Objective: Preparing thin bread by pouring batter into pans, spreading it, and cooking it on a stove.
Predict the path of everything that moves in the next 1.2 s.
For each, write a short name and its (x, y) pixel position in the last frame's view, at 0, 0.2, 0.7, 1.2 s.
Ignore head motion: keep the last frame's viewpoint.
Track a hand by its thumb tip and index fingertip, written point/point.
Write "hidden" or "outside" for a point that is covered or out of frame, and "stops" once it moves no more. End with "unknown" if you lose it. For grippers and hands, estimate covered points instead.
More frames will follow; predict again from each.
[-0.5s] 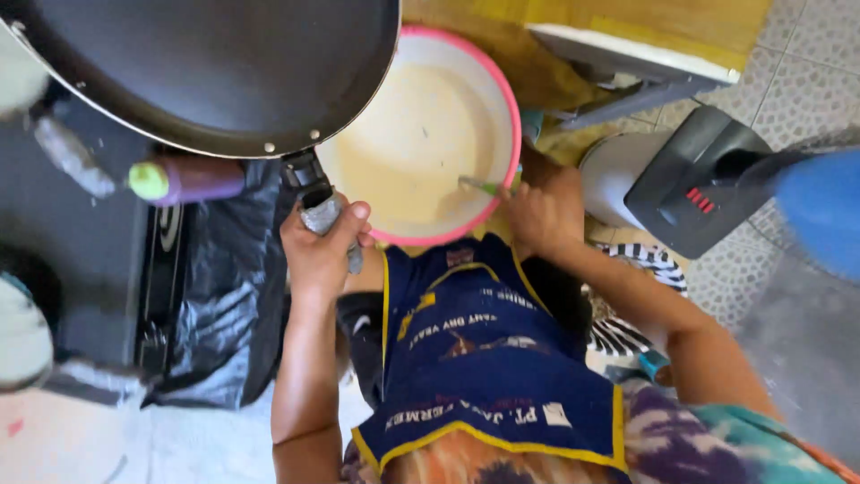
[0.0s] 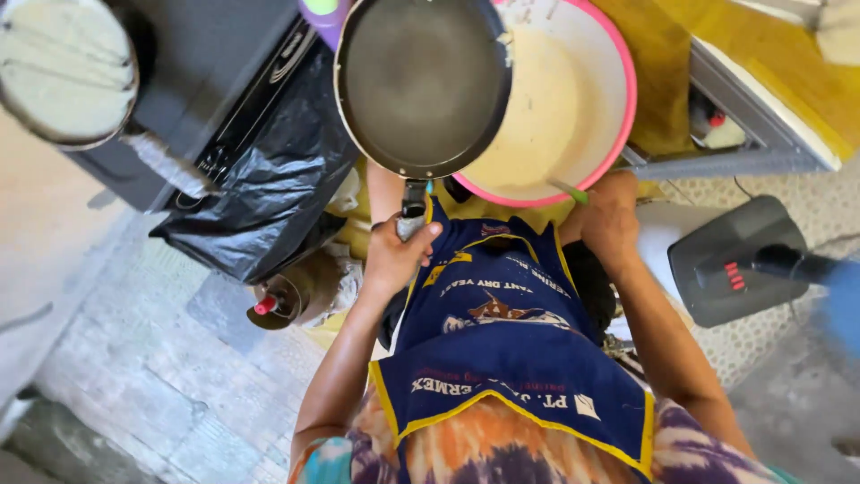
black frying pan with wrapped handle: (422, 86) (408, 82) (234, 115) (287, 113)
green-handled ladle: (568, 191) (558, 190) (555, 178) (551, 163)
left hand: (437, 225)/(424, 238) (416, 225)/(408, 238) (310, 250)/(319, 272) (342, 241)/(347, 260)
right hand: (584, 202)/(584, 196) (578, 212)/(583, 188) (407, 65)/(405, 25) outside

